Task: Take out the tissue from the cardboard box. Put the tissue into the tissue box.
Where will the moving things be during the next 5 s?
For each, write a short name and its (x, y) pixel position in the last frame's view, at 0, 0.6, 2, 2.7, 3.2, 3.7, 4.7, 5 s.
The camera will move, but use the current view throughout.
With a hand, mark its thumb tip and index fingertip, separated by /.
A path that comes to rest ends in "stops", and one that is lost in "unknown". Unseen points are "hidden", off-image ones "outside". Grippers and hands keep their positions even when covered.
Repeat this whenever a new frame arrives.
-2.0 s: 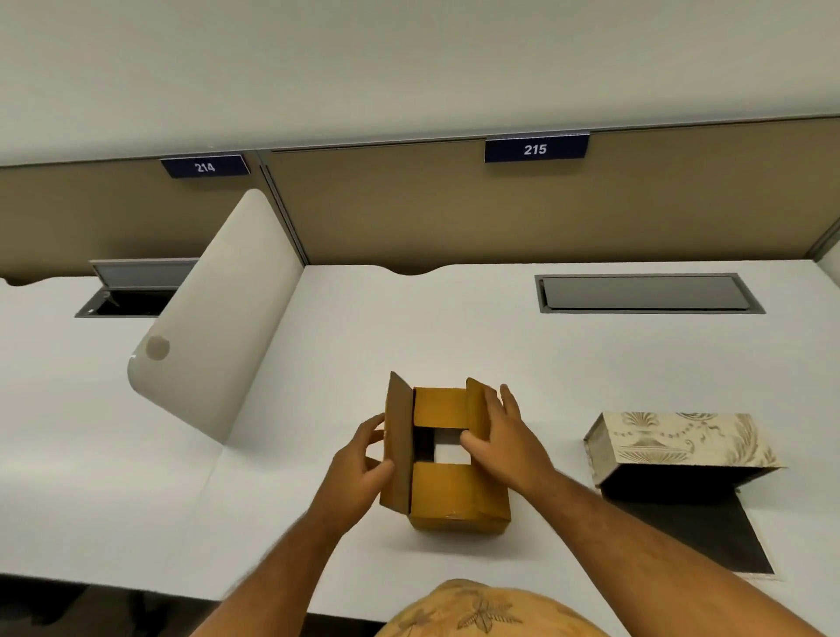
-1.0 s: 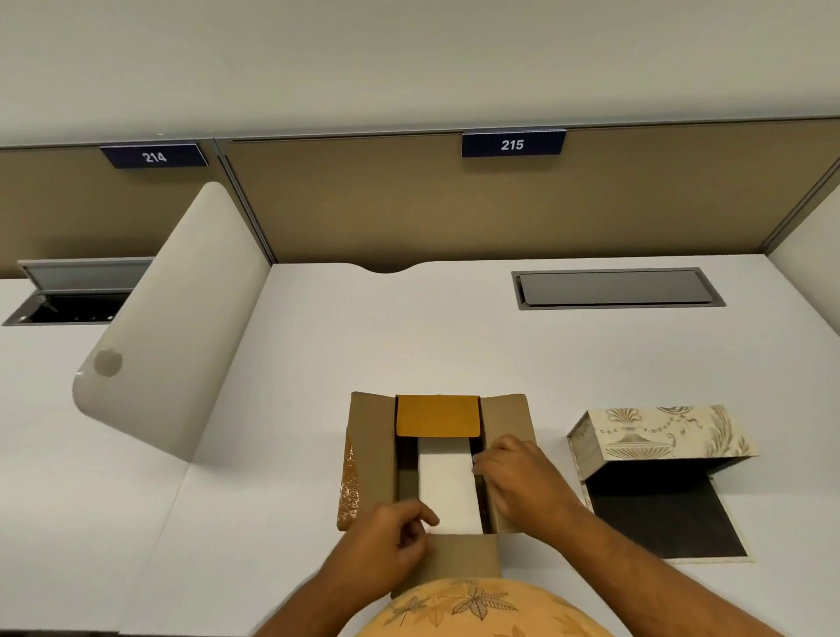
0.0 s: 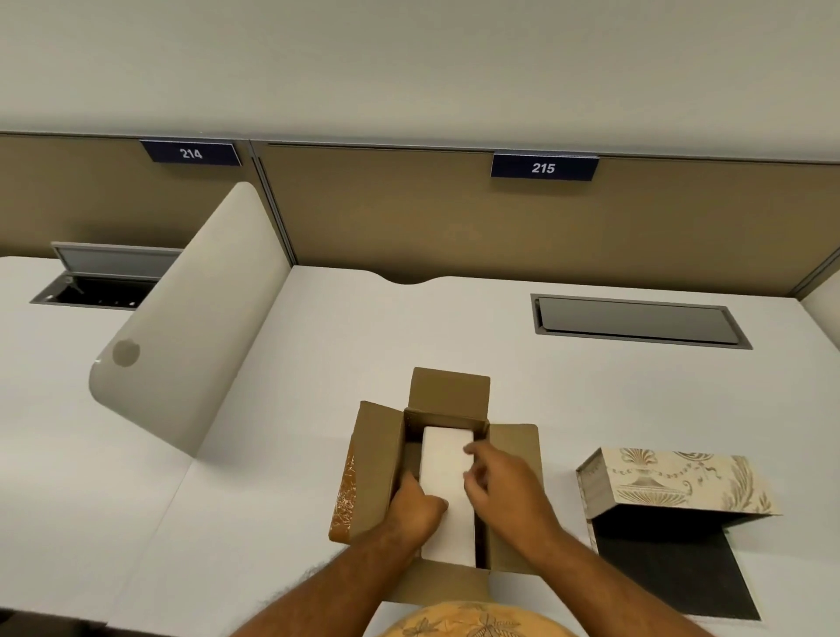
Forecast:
stack of white tissues: (448, 495) (448, 491) (460, 477) (470, 497) (532, 481) (680, 517) (802, 597) (769, 592)
left hand: (443, 500)/(414, 468) (447, 500)/(420, 476) (456, 469)/(448, 427) (493, 483)/(474, 423) (481, 477)/(478, 449) (595, 481)/(580, 442) (654, 531)/(666, 532) (652, 555)/(634, 531)
right hand: (464, 470)/(464, 440) (435, 440)/(476, 425) (450, 419)/(464, 407) (476, 419)/(501, 387) (588, 452)/(615, 437) (704, 498)/(705, 466) (793, 553)/(770, 536) (781, 563)/(762, 542)

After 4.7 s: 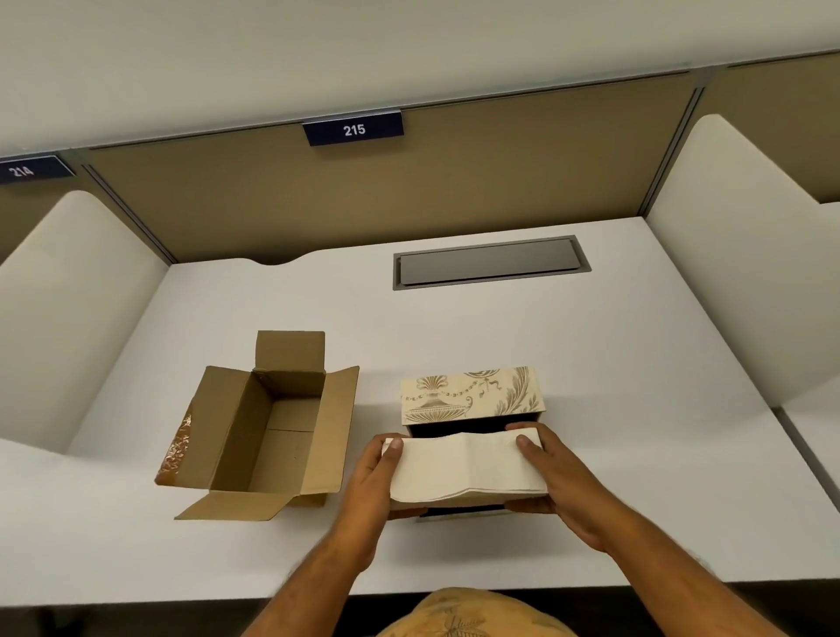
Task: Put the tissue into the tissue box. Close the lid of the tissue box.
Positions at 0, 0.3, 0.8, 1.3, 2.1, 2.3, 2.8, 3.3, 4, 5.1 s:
stack of white tissues: (467, 469) (478, 474) (482, 462) (477, 456) (477, 453) (478, 454) (478, 453) (478, 461) stops
cream patterned tissue box: (472, 418) (472, 418) (472, 418) (472, 418) (472, 418) (472, 418) (472, 418) (472, 418) (476, 432) (479, 470)
left hand: (398, 441)/(414, 441) (420, 464)/(417, 447) (439, 472)/(421, 448) (424, 469)/(406, 446) (424, 463)/(404, 441) (424, 462)/(405, 444) (425, 465)/(405, 446) (396, 424)/(404, 412) (400, 437)/(401, 421) (413, 529)/(408, 523)
right hand: (519, 439)/(507, 429) (528, 451)/(519, 437) (524, 458)/(522, 440) (527, 442)/(522, 438) (525, 442)/(528, 437) (524, 443)/(526, 438) (525, 441)/(525, 438) (555, 390)/(548, 392) (536, 419)/(545, 409) (553, 522)/(564, 515)

